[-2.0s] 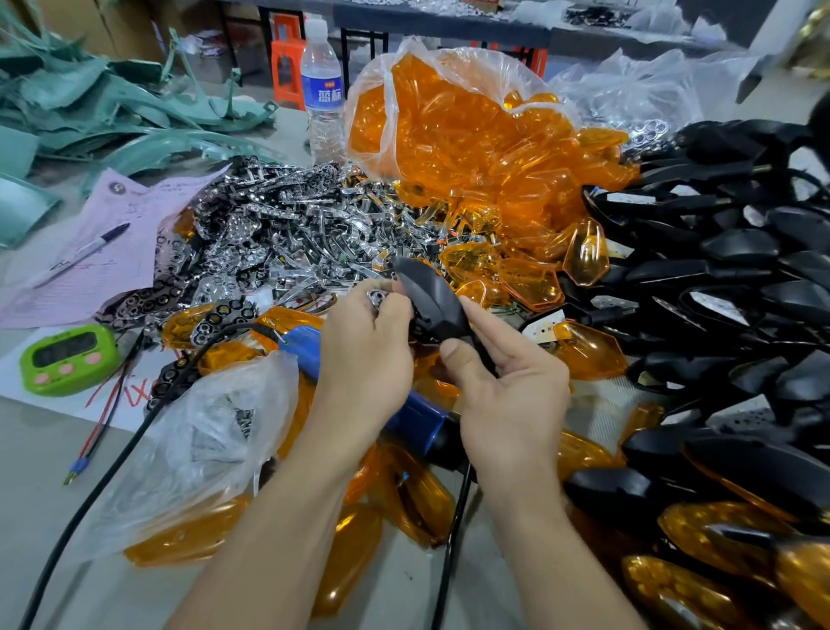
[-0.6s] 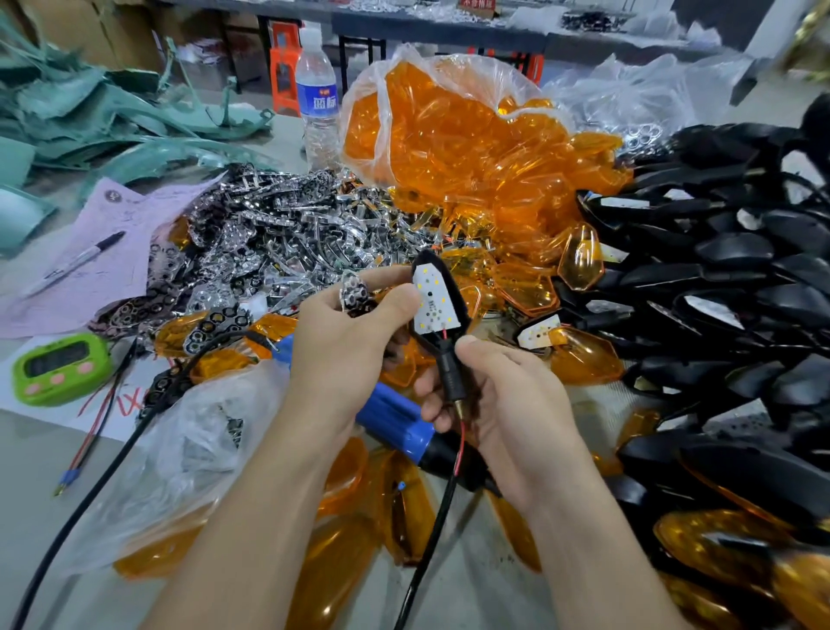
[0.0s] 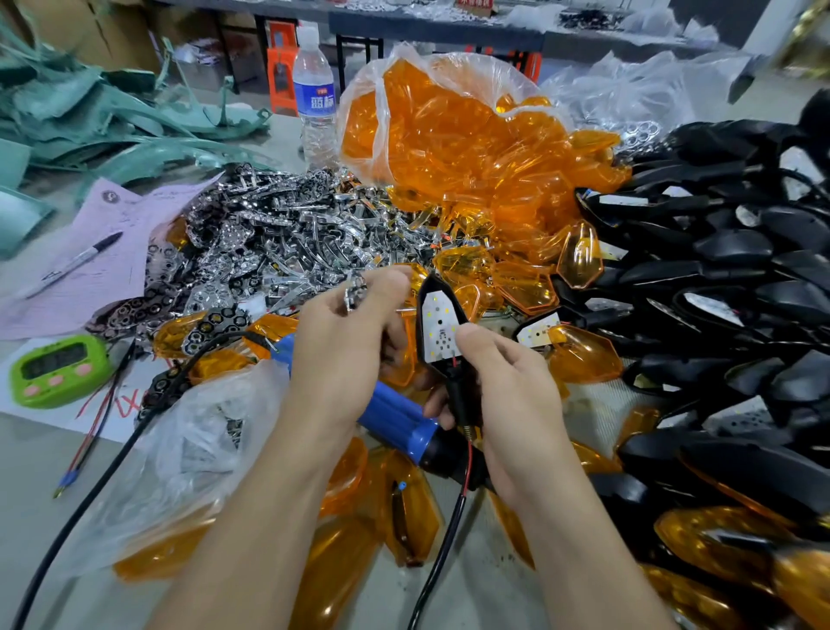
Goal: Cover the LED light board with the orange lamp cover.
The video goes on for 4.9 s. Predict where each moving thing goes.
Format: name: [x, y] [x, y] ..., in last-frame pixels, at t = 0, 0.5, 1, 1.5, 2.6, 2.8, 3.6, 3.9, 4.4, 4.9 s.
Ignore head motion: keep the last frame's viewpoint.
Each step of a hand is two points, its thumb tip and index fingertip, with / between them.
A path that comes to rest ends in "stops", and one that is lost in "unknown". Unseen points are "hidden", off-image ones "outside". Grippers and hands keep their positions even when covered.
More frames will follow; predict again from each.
black lamp housing with white LED board and cable: [441, 325] [434, 309] [429, 301] [425, 309] [436, 318] [435, 320] [432, 320] [431, 320] [437, 315] [404, 297]
silver reflector: [355, 294] [401, 315] [412, 302] [420, 305] [433, 314] [433, 316] [428, 317] [424, 316] [435, 312] [402, 293]
left hand: [397, 273]/[420, 270] [419, 301]/[396, 299] [399, 282]/[391, 273] [405, 285]/[401, 284] [438, 323]/[423, 252] [436, 328]/[419, 257] [410, 298]/[427, 262] [413, 295]/[398, 245] [423, 302]/[437, 288] [385, 275]/[417, 263]
right hand: [455, 322]/[424, 346] [442, 386]/[466, 317] [444, 387]/[466, 326] [437, 389]/[457, 328] [447, 335]/[439, 303] [448, 335]/[436, 307] [448, 348]/[433, 313] [446, 363]/[435, 306] [450, 363]/[431, 315] [428, 347]/[414, 328]

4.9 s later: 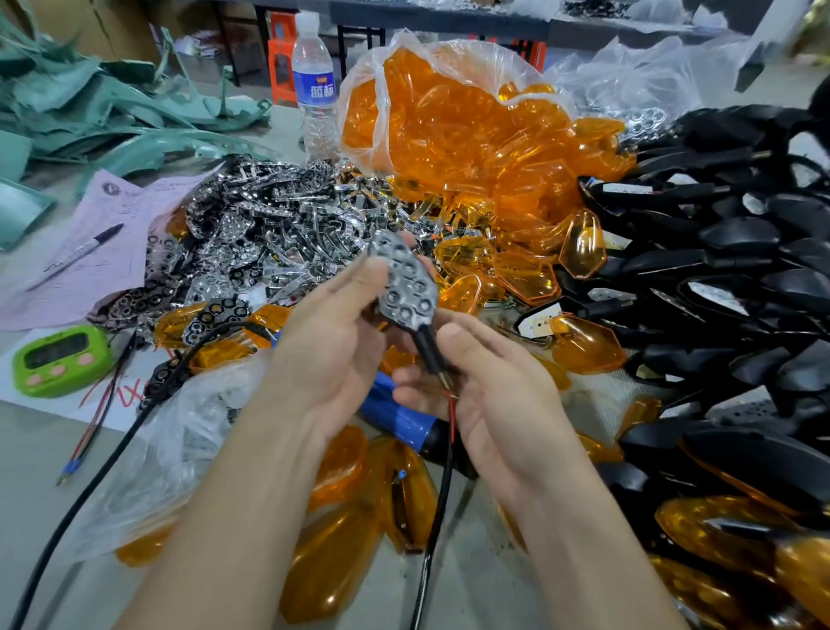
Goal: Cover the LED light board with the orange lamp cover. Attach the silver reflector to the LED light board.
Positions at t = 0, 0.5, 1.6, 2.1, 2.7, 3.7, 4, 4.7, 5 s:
black lamp housing with white LED board and cable: [405, 286] [362, 253] [365, 255] [356, 255] [369, 256] [398, 285] [404, 289] [393, 295] [396, 295]
silver reflector: [402, 282] [361, 249] [364, 253] [356, 252] [369, 253] [411, 288] [417, 297] [405, 294] [405, 300]
left hand: [384, 263]/[417, 252] [332, 237]/[373, 234] [333, 245]/[361, 234] [336, 226]/[358, 223] [352, 234]/[362, 222] [426, 297]/[410, 241] [423, 292]/[410, 241] [387, 264]/[390, 240] [391, 261]/[401, 239]
right hand: [428, 336]/[415, 317] [409, 376]/[402, 389] [400, 366]/[427, 339] [407, 373]/[403, 398] [403, 368]/[402, 326] [412, 255]/[429, 170] [411, 254]/[419, 237] [413, 303]/[407, 267] [414, 308]/[389, 272]

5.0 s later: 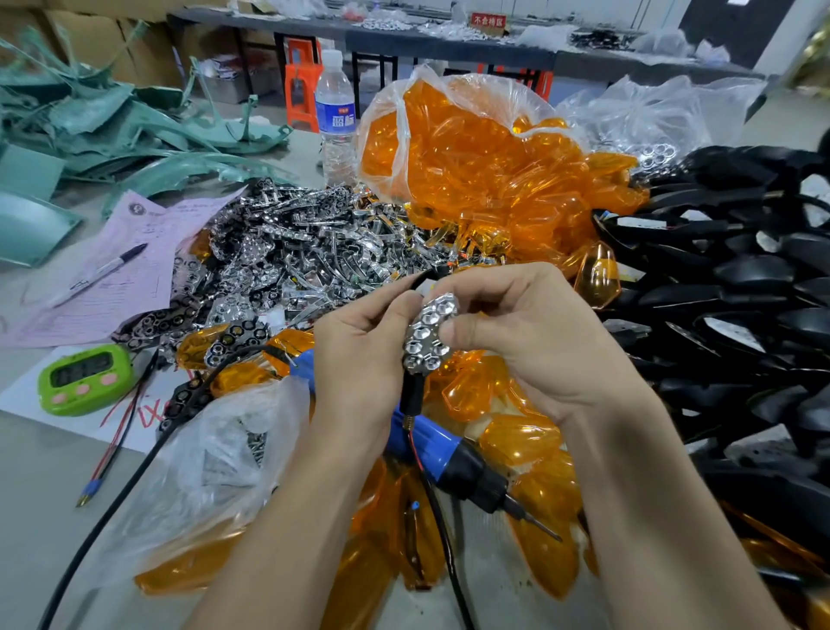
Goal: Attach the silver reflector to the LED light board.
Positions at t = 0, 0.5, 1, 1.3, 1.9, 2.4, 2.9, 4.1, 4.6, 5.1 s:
black lamp housing with white LED board and cable: [418, 325] [407, 316] [389, 320] [401, 317] [443, 313] [443, 314] [442, 317] [431, 326] [420, 318] [426, 330]
silver reflector: [429, 333] [408, 341] [418, 384] [480, 351] [499, 314] [515, 281] [508, 281] [450, 304] [444, 317] [429, 323]
left hand: [414, 292]/[425, 272] [401, 299]/[423, 306] [375, 304]/[383, 299] [391, 291]/[392, 271] [438, 334]/[455, 273] [448, 330]/[446, 281] [444, 320]/[462, 328] [429, 305]/[455, 326] [409, 305]/[432, 338] [416, 303]/[426, 356]
right hand: [437, 340]/[415, 306] [418, 353]/[395, 331] [416, 380]/[400, 359] [474, 328]/[463, 300] [453, 291]/[458, 296] [455, 286]/[451, 278] [450, 301]/[441, 283] [457, 282]/[453, 254] [457, 296]/[451, 276] [429, 293]/[441, 277]

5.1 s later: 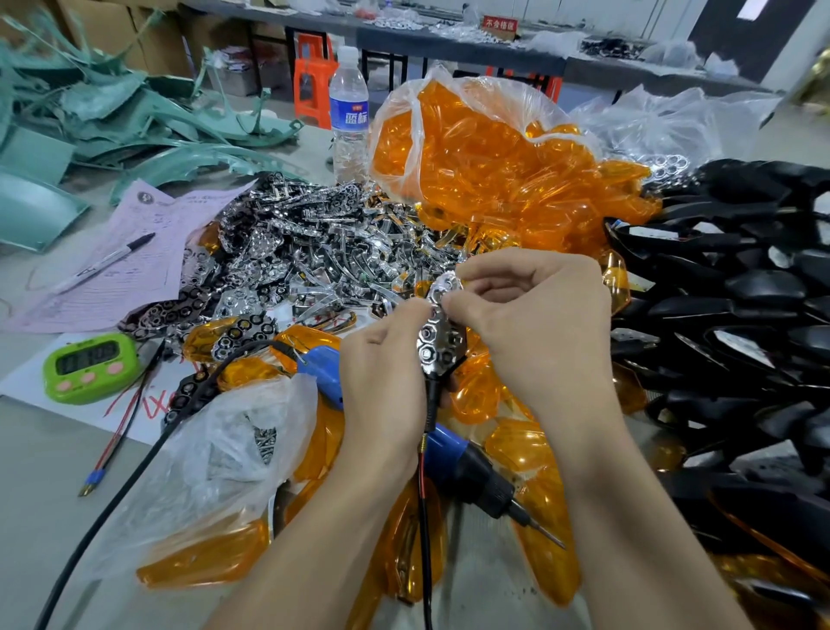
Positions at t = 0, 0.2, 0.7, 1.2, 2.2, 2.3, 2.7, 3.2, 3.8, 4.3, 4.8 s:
black lamp housing with white LED board and cable: [438, 331] [441, 332] [461, 327] [448, 316] [364, 298] [351, 304] [327, 306] [281, 289] [346, 292] [392, 300] [404, 316]
silver reflector: [442, 325] [443, 322] [464, 320] [448, 310] [423, 261] hidden hidden hidden hidden hidden hidden
silver reflector: hidden hidden hidden hidden hidden hidden hidden hidden [387, 273] [426, 306] [409, 310]
left hand: [431, 304]/[436, 357] [434, 310]/[458, 331] [466, 315]/[477, 280] [469, 329]/[476, 312] [331, 286]/[395, 287] [320, 276]/[385, 285] [318, 295]/[349, 297] [266, 284]/[308, 296] [338, 286]/[362, 313] [381, 286]/[397, 332] [373, 276]/[388, 344]
right hand: [443, 294]/[456, 279] [440, 297]/[452, 278] [461, 300]/[452, 273] [459, 287]/[450, 259] [447, 248]/[436, 229] [419, 235]/[406, 207] [354, 280]/[320, 270] [300, 291]/[287, 301] [389, 306]/[405, 289] [429, 292]/[441, 236] [417, 290]/[416, 258]

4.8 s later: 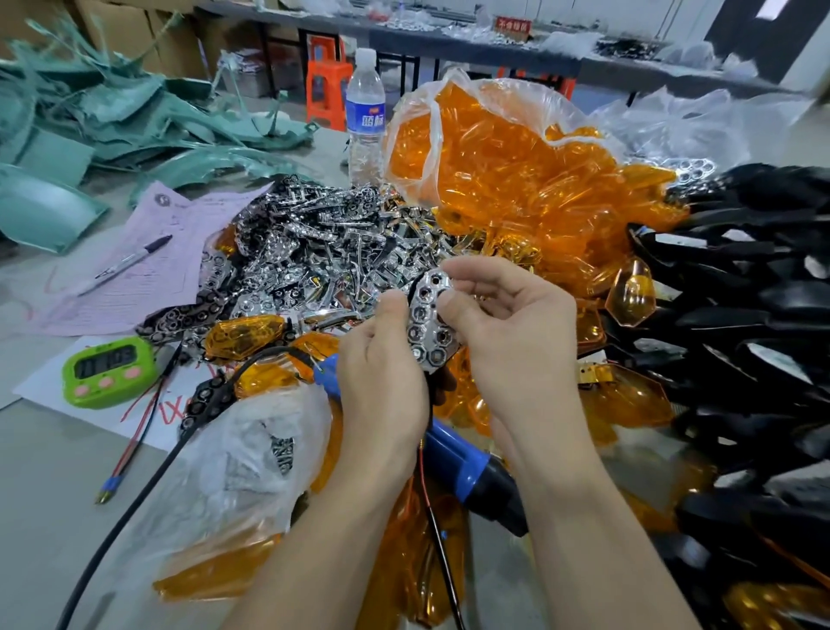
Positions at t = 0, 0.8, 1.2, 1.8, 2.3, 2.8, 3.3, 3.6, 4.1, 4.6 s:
black lamp housing with white LED board and cable: [425, 325] [433, 304] [428, 299] [431, 306] [443, 311] [458, 318] [451, 333] [451, 336] [436, 346] [453, 332]
silver reflector: [432, 320] [434, 299] [430, 294] [431, 301] [444, 307] [460, 314] [452, 329] [451, 332] [430, 340] [451, 328]
left hand: [396, 284]/[408, 352] [435, 308]/[449, 298] [447, 298]/[425, 241] [446, 315]/[433, 232] [453, 333]/[446, 235] [467, 344]/[466, 255] [460, 300]/[453, 257] [452, 314]/[462, 265] [460, 315]/[442, 292] [437, 286]/[458, 252]
right hand: [439, 299]/[440, 266] [449, 430]/[465, 386] [452, 427]/[454, 432] [449, 449]/[472, 420] [453, 444]/[478, 418] [450, 422]/[477, 415] [451, 435]/[472, 405] [449, 436]/[470, 414] [439, 438]/[460, 413] [453, 441]/[457, 427]

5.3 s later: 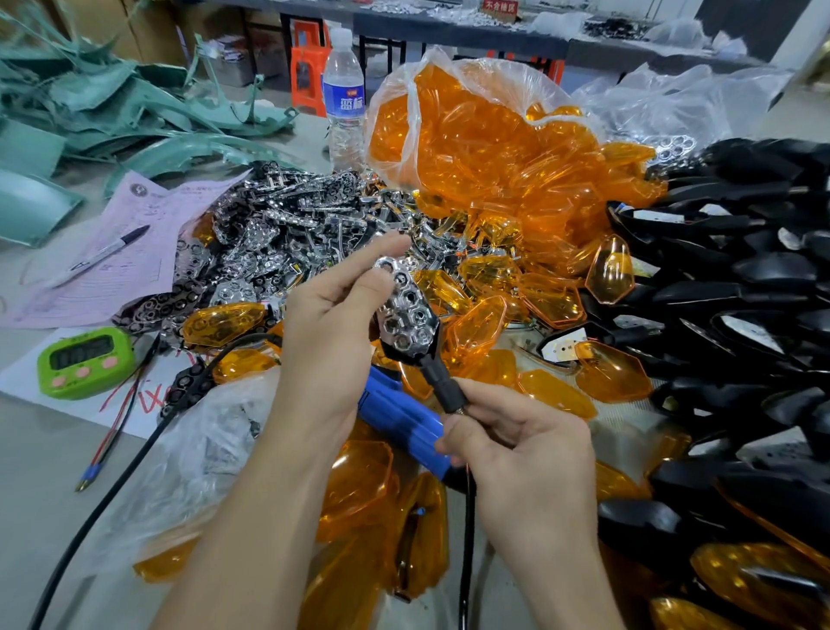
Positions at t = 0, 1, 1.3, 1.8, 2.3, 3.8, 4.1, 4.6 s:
black lamp housing with white LED board and cable: [407, 316] [412, 322] [414, 320] [438, 309] [438, 314] [415, 328] [421, 320] [417, 316]
silver reflector: [403, 305] [410, 318] [411, 316] [437, 305] [437, 310] [414, 324] [416, 315] [413, 311]
left hand: [386, 270]/[408, 234] [384, 270]/[381, 274] [387, 276]/[389, 271] [445, 293]/[440, 238] [446, 300]/[432, 243] [391, 290]/[391, 270] [404, 289]/[376, 235] [396, 282]/[419, 266]
right hand: [441, 423]/[447, 375] [445, 421]/[457, 385] [445, 418]/[450, 376] [457, 412]/[462, 386] [460, 407]/[475, 379] [459, 419]/[470, 377] [462, 413]/[472, 371] [446, 405]/[447, 366]

